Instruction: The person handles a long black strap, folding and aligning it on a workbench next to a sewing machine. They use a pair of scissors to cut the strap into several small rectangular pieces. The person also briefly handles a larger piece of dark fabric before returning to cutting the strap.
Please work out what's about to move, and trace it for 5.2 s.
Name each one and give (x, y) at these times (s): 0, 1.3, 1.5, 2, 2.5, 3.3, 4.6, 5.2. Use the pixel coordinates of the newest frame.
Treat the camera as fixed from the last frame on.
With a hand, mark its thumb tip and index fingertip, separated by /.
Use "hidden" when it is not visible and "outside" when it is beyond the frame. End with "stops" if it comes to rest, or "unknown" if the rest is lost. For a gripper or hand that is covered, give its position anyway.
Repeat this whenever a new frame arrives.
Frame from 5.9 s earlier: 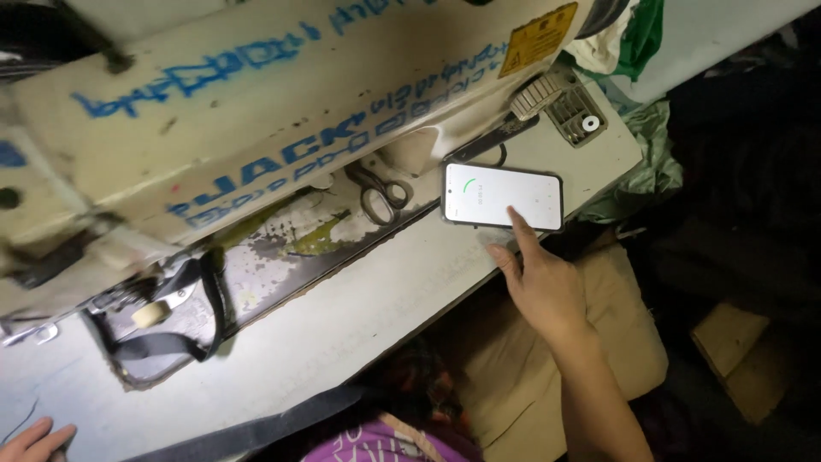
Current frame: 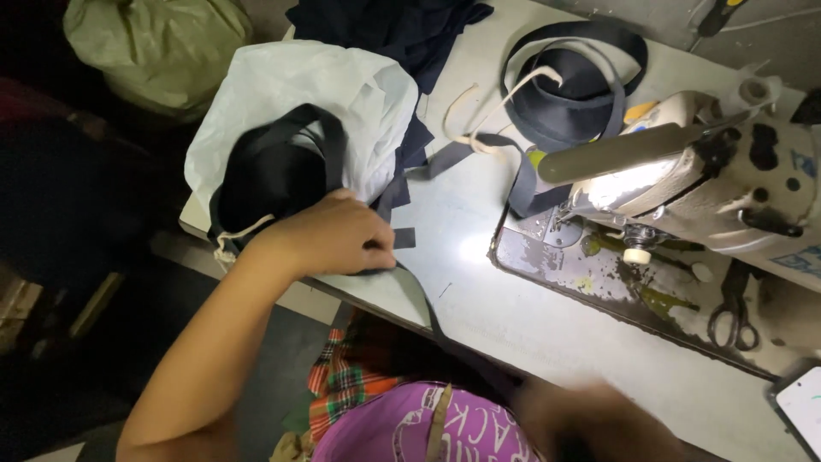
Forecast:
long black strap: (430, 314) (349, 243) (351, 249) (348, 240) (349, 242) (306, 307) (331, 356) (338, 203)
large roll of black strap: (272, 180) (272, 180) (272, 180) (272, 180) (272, 180) (254, 177) (257, 189) (251, 167)
left hand: (392, 261)/(379, 270) (313, 192)/(319, 199) (313, 202)/(315, 210) (336, 252)/(330, 206) (328, 236)/(340, 219) (276, 154)/(288, 171) (239, 151)/(288, 152) (317, 208)/(327, 184)
right hand: (532, 401)/(520, 415) (363, 274)/(376, 253) (379, 261)/(371, 241) (396, 274)/(379, 254) (382, 259)/(373, 247) (382, 370)/(347, 330) (586, 422)/(566, 381) (368, 207)/(340, 179)

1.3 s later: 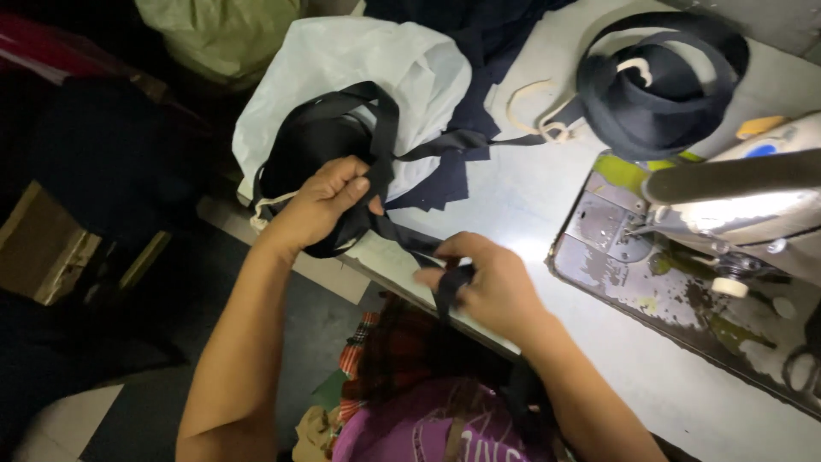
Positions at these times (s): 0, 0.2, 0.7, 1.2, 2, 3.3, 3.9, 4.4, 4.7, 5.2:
long black strap: (410, 239) (410, 244) (405, 234) (406, 235) (358, 298) (390, 357) (401, 195) (590, 260) (630, 284) (625, 304)
large roll of black strap: (321, 154) (321, 154) (321, 154) (321, 154) (317, 159) (320, 171) (316, 149) stops
left hand: (378, 182)/(382, 189) (378, 192)/(377, 201) (394, 245)/(393, 197) (384, 227)/(399, 211) (346, 139)/(355, 157) (313, 134)/(358, 138) (378, 198)/(391, 173) (373, 176)/(388, 165) (423, 198)/(444, 189) (617, 229)/(612, 227)
right hand: (423, 273)/(436, 252) (438, 260)/(431, 237) (450, 273)/(433, 250) (440, 258)/(432, 244) (424, 369)/(393, 324) outside/(642, 418) (432, 202)/(408, 170) (622, 294)/(582, 265) (655, 339)/(636, 270) (650, 377)/(637, 307)

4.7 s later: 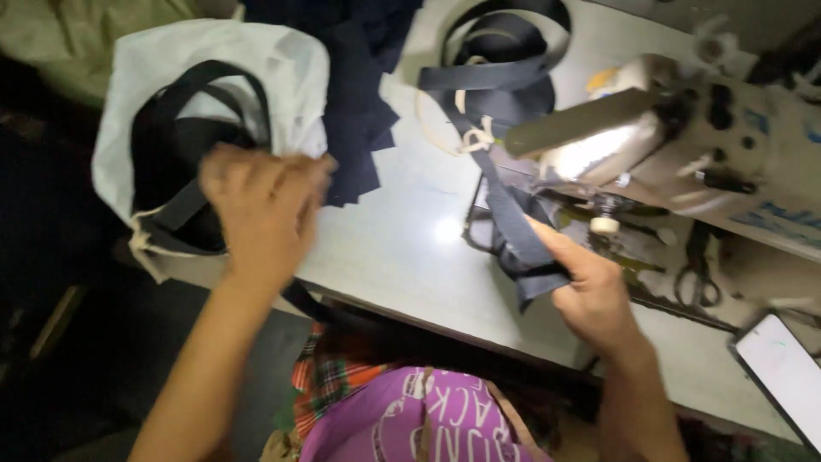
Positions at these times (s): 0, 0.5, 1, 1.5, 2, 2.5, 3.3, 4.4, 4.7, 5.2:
long black strap: (523, 237) (521, 256) (479, 272) (588, 314) (616, 308) (577, 311) (538, 276) (529, 266) stops
left hand: (314, 190)/(334, 177) (499, 188)/(496, 188) (456, 192)/(455, 163) (576, 360)/(599, 339) (613, 346)/(620, 333) (562, 309)/(598, 294) (531, 282)/(532, 243) (518, 233)/(534, 229) (522, 242)/(535, 236) (526, 254)/(527, 250)
right hand: (552, 283)/(525, 223) (556, 318)/(533, 257) (634, 382)/(611, 324) (591, 376)/(580, 394) (613, 356)/(625, 329) (623, 350)/(612, 337) (549, 281)/(547, 278) (528, 255)/(537, 252) stops

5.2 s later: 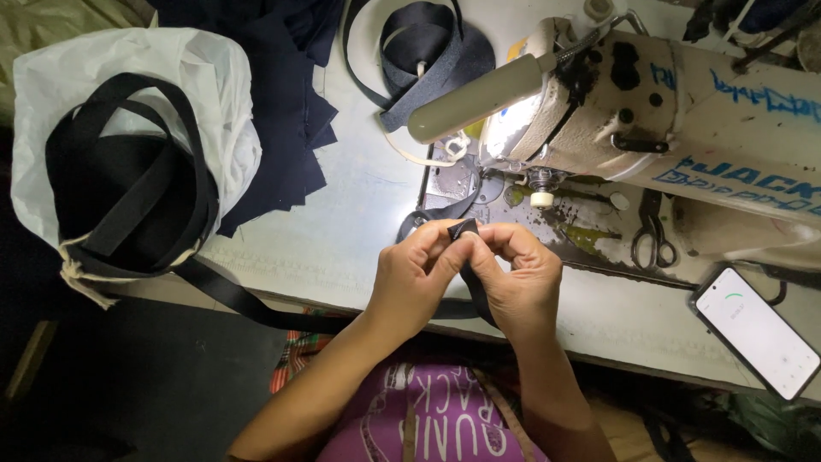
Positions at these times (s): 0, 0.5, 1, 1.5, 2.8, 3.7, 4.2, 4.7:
long black strap: (467, 250) (466, 252) (484, 271) (562, 276) (392, 207) (362, 190) (371, 173) (418, 196)
left hand: (460, 239)/(464, 234) (455, 224)/(468, 217) (485, 244)/(513, 202) (474, 274)/(485, 248) (315, 99)/(335, 97) (286, 88)/(303, 84) (306, 73)/(315, 68) (385, 106)/(389, 87)
right hand: (466, 237)/(473, 236) (463, 233)/(479, 233) (507, 252)/(524, 242) (631, 240)/(632, 231) (440, 257)/(430, 223) (404, 251)/(391, 260) (400, 229)/(413, 243) (400, 220)/(431, 197)

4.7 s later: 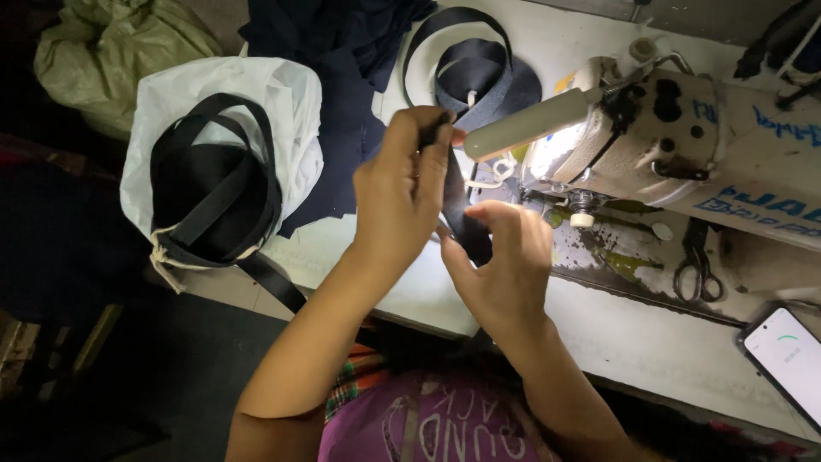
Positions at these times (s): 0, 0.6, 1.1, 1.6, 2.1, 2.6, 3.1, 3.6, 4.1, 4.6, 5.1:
long black strap: (462, 212) (470, 244) (475, 236) (449, 227) (447, 245) (447, 250) (438, 224) (441, 231) (450, 207) (464, 226) (479, 241)
left hand: (441, 133)/(446, 118) (467, 236)/(471, 188) (450, 234)/(466, 197) (435, 197)/(461, 212) (427, 189)/(444, 204) (397, 160)/(412, 175) (367, 125)/(389, 125) (357, 112)/(368, 112) (395, 120)/(395, 99) (475, 248)/(467, 183) (451, 252)/(452, 212)
right hand: (442, 234)/(473, 214) (468, 237)/(475, 225) (495, 228)/(512, 223) (459, 240)/(478, 226) (450, 260)/(453, 264) (449, 301)/(470, 316) (499, 292)/(480, 304) (509, 302)/(496, 291) (490, 273)/(481, 262) (489, 245)/(487, 246) (497, 250)/(486, 256)

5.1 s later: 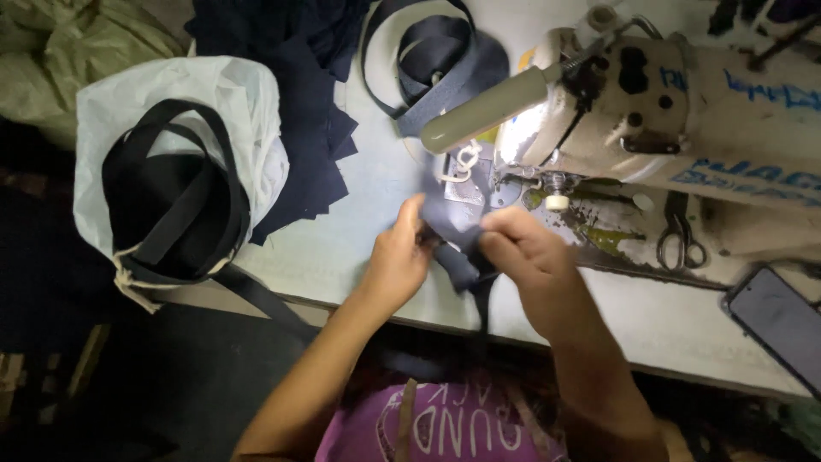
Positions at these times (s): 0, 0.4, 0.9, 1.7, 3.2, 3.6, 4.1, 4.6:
long black strap: (454, 231) (420, 233) (437, 256) (439, 210) (440, 220) (395, 195) (377, 255) (504, 249)
left hand: (429, 244)/(425, 203) (390, 183)/(427, 172) (395, 145)/(402, 185) (435, 219)/(433, 154) (411, 165)/(442, 159) (291, 61)/(321, 61) (312, 190)/(325, 192) (491, 249)/(485, 250)
right hand: (470, 242)/(460, 249) (459, 252)/(456, 259) (443, 275)/(440, 272) (470, 265)/(478, 251) (475, 258)/(462, 257) (456, 275)/(447, 264) (590, 274)/(585, 264) (658, 273)/(684, 256)

